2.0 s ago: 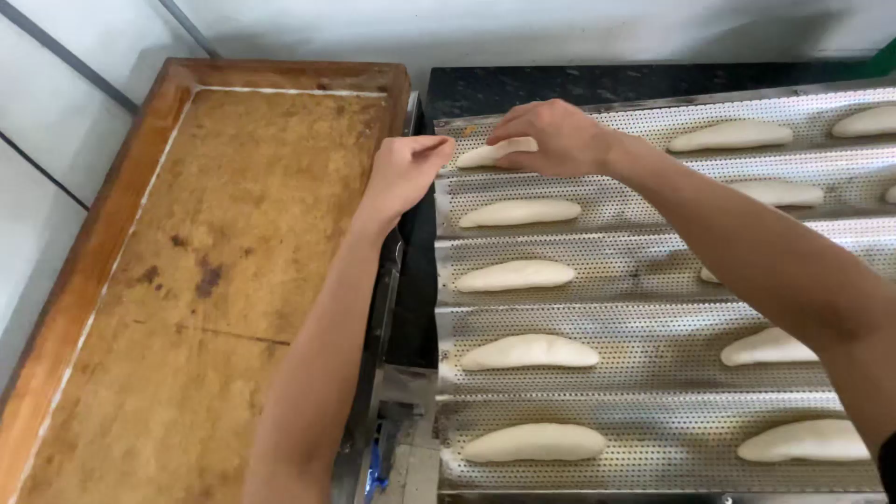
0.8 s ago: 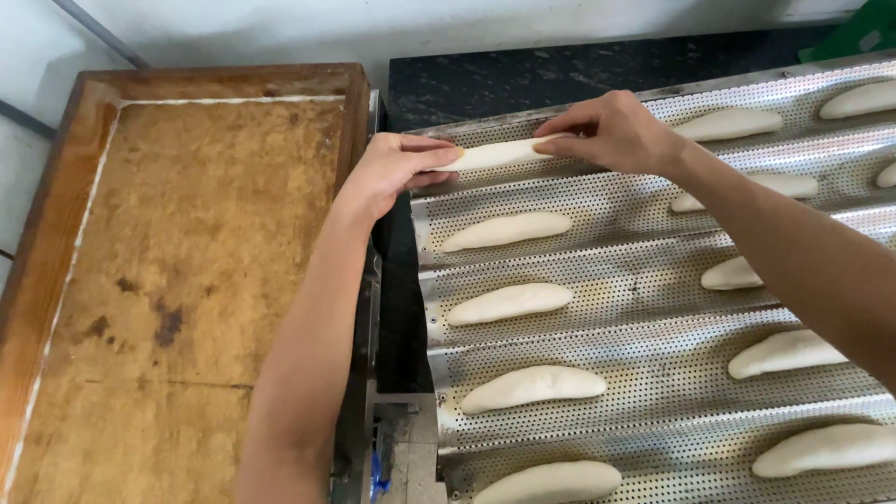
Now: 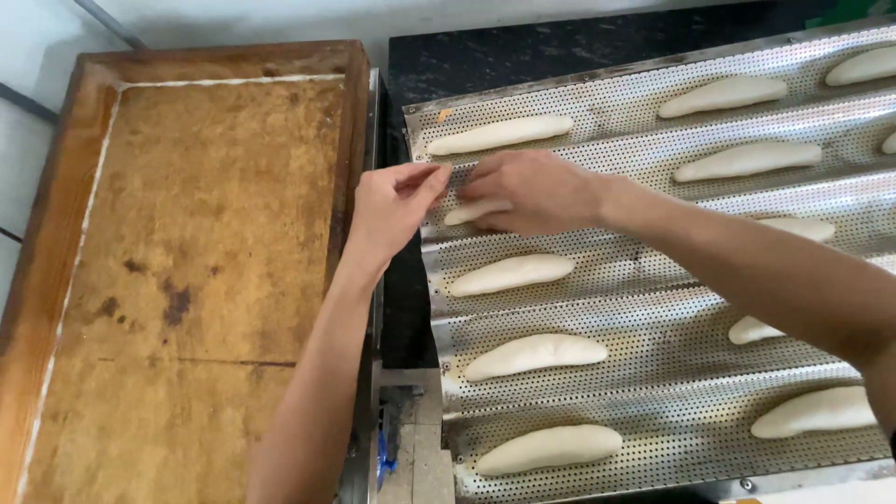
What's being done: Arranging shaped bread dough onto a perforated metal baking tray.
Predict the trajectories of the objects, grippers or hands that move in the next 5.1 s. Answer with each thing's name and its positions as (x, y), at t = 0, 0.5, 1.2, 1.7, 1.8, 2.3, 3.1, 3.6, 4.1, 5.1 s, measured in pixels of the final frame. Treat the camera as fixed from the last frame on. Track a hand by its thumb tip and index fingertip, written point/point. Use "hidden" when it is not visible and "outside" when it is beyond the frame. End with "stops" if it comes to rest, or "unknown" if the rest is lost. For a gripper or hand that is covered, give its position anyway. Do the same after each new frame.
shaped dough roll: (487, 209) (493, 210) (511, 202) (471, 164) stops
shaped dough roll: (511, 273) (511, 273) (511, 273) (495, 258) (501, 247) (517, 228) (481, 222) stops
shaped dough roll: (535, 354) (535, 354) (535, 354) (535, 354) (535, 354) (535, 354) (525, 312) (539, 313) (544, 300) (528, 276)
shaped dough roll: (549, 448) (549, 448) (549, 448) (549, 448) (549, 448) (549, 448) (549, 448) (549, 448) (549, 448) (550, 363)
left hand: (455, 172)/(444, 171) (489, 198)/(483, 192) (466, 215)/(448, 207) (497, 235)/(501, 235) (499, 225)/(517, 240) (505, 232)/(502, 210) (490, 265)/(490, 252) (531, 319)/(523, 306) (495, 311)/(501, 299) (555, 374)/(539, 352)
right hand: (477, 224)/(458, 203) (517, 222)/(502, 199) (572, 208)/(570, 184) (499, 276)/(499, 265) (508, 272)/(504, 257) (567, 250)/(541, 223) (542, 321)/(519, 300) (567, 337)/(561, 310) (609, 312)/(596, 289) (586, 384)/(568, 336)

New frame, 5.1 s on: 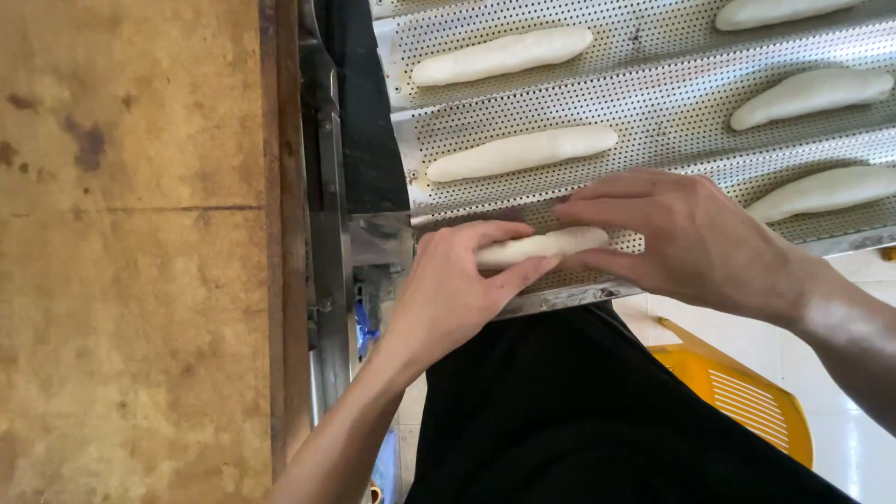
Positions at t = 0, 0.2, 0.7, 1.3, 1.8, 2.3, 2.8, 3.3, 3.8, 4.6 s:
shaped dough roll: (539, 248) (531, 233) (546, 231) (497, 280) stops
left hand: (550, 264)/(524, 237) (538, 256)/(532, 208) (489, 253)/(494, 226) (416, 302)/(397, 283) outside outside outside outside outside outside
right hand: (578, 266)/(558, 214) (578, 261)/(556, 219) (624, 232)/(598, 201) (665, 179)/(638, 161) outside outside outside outside outside outside

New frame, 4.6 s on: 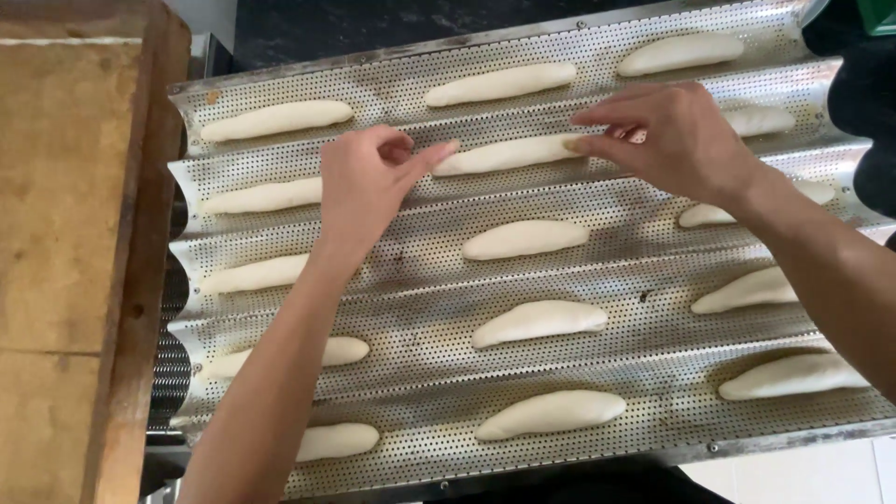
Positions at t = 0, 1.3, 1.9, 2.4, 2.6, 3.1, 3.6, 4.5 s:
shaped dough roll: (525, 239) (526, 222) (534, 209) stops
shaped dough roll: (539, 322) (539, 322) (509, 297) (549, 280) (546, 262) (538, 282) (566, 285) (566, 285)
shaped dough roll: (550, 413) (550, 413) (550, 413) (550, 413) (550, 413) (550, 413) (550, 413) (596, 326)
left hand: (456, 150)/(418, 170) (459, 235)/(453, 223) (495, 290)/(496, 276) (557, 301)/(554, 274) (553, 283)/(552, 239) (485, 298)/(489, 288) (489, 304)/(483, 281) (584, 351)/(576, 295)
right hand: (584, 147)/(578, 120) (591, 222)/(587, 202) (529, 330)/(514, 298) (586, 316)/(566, 282) (619, 300)/(580, 248) (618, 291)/(610, 272) (620, 310)/(610, 284) (663, 353)/(632, 309)

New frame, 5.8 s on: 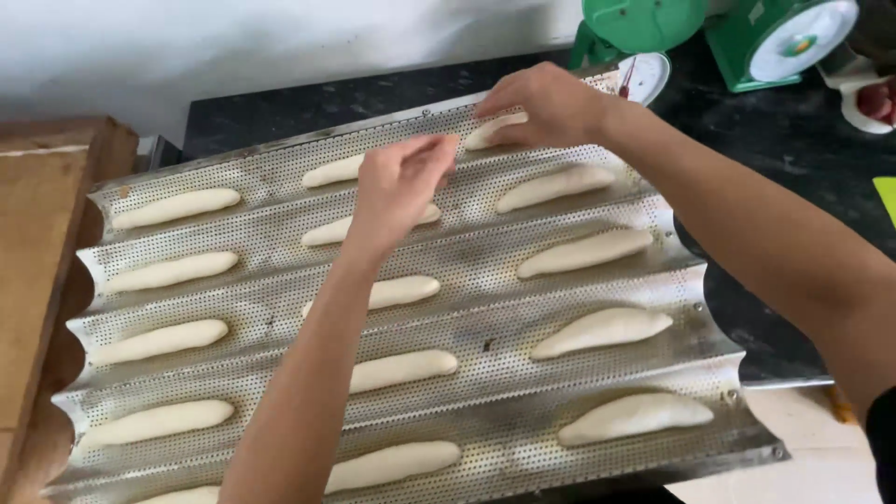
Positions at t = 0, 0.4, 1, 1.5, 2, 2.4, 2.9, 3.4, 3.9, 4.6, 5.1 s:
shaped dough roll: (497, 130) (513, 131) (521, 132) (526, 125) (516, 131) stops
shaped dough roll: (554, 186) (554, 186) (554, 186) (554, 186) (542, 183) (537, 160) (538, 191) (532, 183) stops
shaped dough roll: (585, 252) (585, 252) (585, 252) (585, 252) (585, 252) (585, 252) (585, 252) (585, 252) (573, 239) (552, 239) (549, 240)
left hand: (456, 150)/(460, 143) (497, 122)/(486, 129) (463, 139)/(468, 128) (453, 134)/(450, 123) (534, 157)/(532, 175) (522, 140)/(507, 155) (479, 204)/(467, 198) (494, 219)/(490, 214) (575, 264)/(561, 257) (520, 243)/(525, 244) (497, 263)/(476, 263)
right hand: (497, 141)/(480, 113) (524, 128)/(514, 104) (569, 130)/(563, 113) (574, 123)/(564, 101) (546, 202)/(523, 176) (571, 161)/(548, 146) (586, 190)/(576, 167) (566, 239)/(544, 215) (598, 259)/(562, 231) (592, 250)/(577, 224) (615, 246)/(596, 222)

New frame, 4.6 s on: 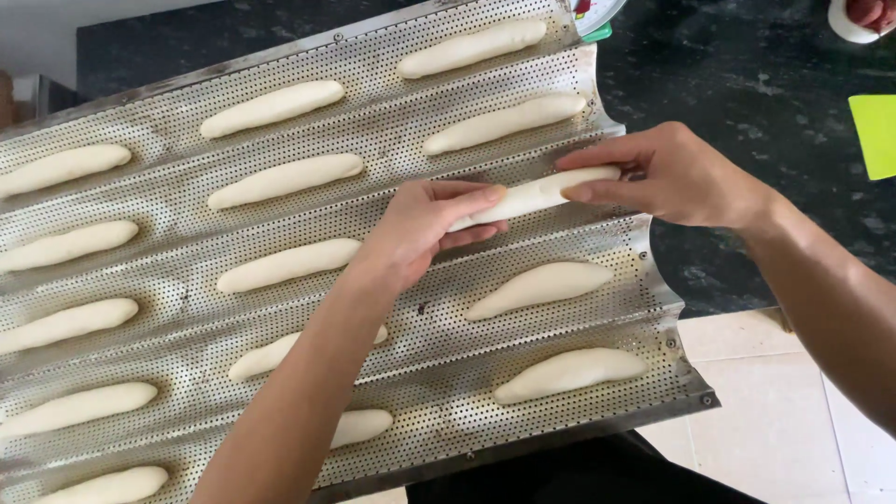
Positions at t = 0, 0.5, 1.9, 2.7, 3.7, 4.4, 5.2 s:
perforated metal baguette tray: (322, 259) (322, 259) (322, 259) (322, 259) (322, 259) (322, 259) (301, 316)
shaped dough roll: (59, 168) (59, 168) (59, 168) (59, 168) hidden hidden outside
shaped dough roll: (67, 245) (67, 245) (67, 245) (67, 245) (67, 245) (9, 331) outside
shaped dough roll: (67, 323) (67, 323) (67, 323) (67, 323) (67, 323) (67, 323) (8, 451)
shaped dough roll: (77, 409) (77, 409) (77, 409) (77, 409) (77, 409) (77, 409) (91, 450)
shaped dough roll: (101, 489) (101, 489) (101, 489) (101, 489) (101, 489) (101, 489) outside
shaped dough roll: (272, 108) (272, 108) (272, 108) hidden hidden hidden (222, 186)
shaped dough roll: (286, 181) (286, 181) (286, 181) (286, 181) (286, 181) (286, 181) (217, 288)
shaped dough roll: (291, 263) (291, 263) (291, 263) (291, 263) (291, 263) (291, 263) (250, 349)
shaped dough roll: (294, 351) (294, 351) (294, 351) (294, 351) (294, 351) (294, 351) (300, 394)
shaped dough roll: (357, 427) (357, 427) (357, 427) (357, 427) (357, 427) (357, 427) (313, 487)
shaped dough roll: (472, 48) (472, 48) hidden hidden hidden hidden (401, 131)
shaped dough roll: (504, 123) (504, 123) (504, 123) (504, 123) hidden hidden (451, 189)
shaped dough roll: (532, 196) (529, 199) (506, 208) (506, 208) (506, 208) (506, 208) (463, 319)
shaped dough roll: (539, 287) (539, 287) (564, 248) (514, 274) (511, 247) (511, 247) (525, 323)
shaped dough roll: (570, 372) (570, 372) (570, 372) (570, 372) (553, 310) (534, 315) (575, 396)
left hand: (495, 198)/(501, 197) (468, 221)/(443, 219) (564, 265)/(557, 231) (458, 305)/(437, 289) (572, 326)/(564, 289) (479, 343)/(451, 328) (314, 492)/(372, 480)
right hand: (578, 203)/(562, 172) (604, 197)/(584, 169) (599, 260)/(578, 218) (600, 272)/(585, 241) (610, 314)/(589, 290) (617, 307)/(603, 276) unknown

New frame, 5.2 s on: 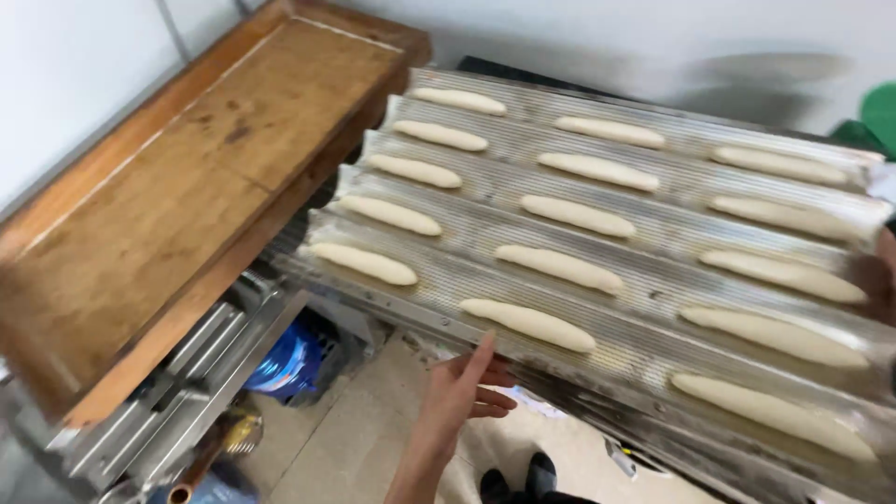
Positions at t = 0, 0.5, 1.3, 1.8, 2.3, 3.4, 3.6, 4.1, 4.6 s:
perforated metal baguette tray: (588, 231) (513, 253) (330, 216) (274, 204) (265, 158) stops
shaped dough roll: (459, 99) (404, 110) (238, 66) (234, 47) (211, 6) stops
shaped dough roll: (441, 136) (365, 148) (176, 79) (186, 53) outside outside hidden hidden hidden
shaped dough roll: (416, 171) (351, 173) (177, 112) (165, 103) (192, 90) hidden hidden hidden hidden
shaped dough roll: (391, 214) (306, 221) (129, 137) (123, 131) (151, 119) hidden hidden hidden hidden
shaped dough roll: (363, 262) (256, 271) (76, 165) (76, 161) (110, 154) hidden hidden hidden hidden
shaped dough roll: (610, 132) (581, 161) (353, 115) (336, 112) (249, 91) stops
shaped dough roll: (598, 171) (554, 210) (320, 142) (303, 143) (210, 130) stops
shaped dough roll: (578, 216) (539, 248) (286, 173) (260, 177) (274, 177) hidden hidden hidden hidden
shaped dough roll: (560, 269) (509, 305) (237, 206) (214, 212) (228, 210) hidden hidden hidden hidden
shaped dough roll: (528, 323) (432, 379) (164, 236) (159, 242) (172, 241) hidden hidden hidden hidden
shaped dough roll: (784, 165) (608, 157) (421, 149) (404, 139) (370, 24) stops
shaped dough roll: (791, 218) (608, 207) (403, 195) (378, 180) (368, 54) stops
shaped dough roll: (783, 274) (579, 261) (402, 250) (372, 259) (383, 260) hidden hidden hidden hidden
shaped dough roll: (773, 337) (648, 406) (359, 295) (325, 302) (336, 295) hidden hidden hidden hidden
shaped dough roll: (773, 416) (542, 385) (301, 353) (275, 352) (286, 337) hidden hidden hidden hidden
shaped dough roll: hidden hidden (643, 165) (643, 165) (643, 165) (547, 160) (557, 160) (556, 172) (546, 164)
left hand: (488, 342)/(507, 378) (420, 358)/(431, 352) (136, 220)/(164, 217) (103, 213)/(135, 219) (104, 191)/(81, 188) (551, 101)/(540, 124) (555, 122)/(554, 115) (524, 122)/(524, 121) (507, 100)/(499, 106)

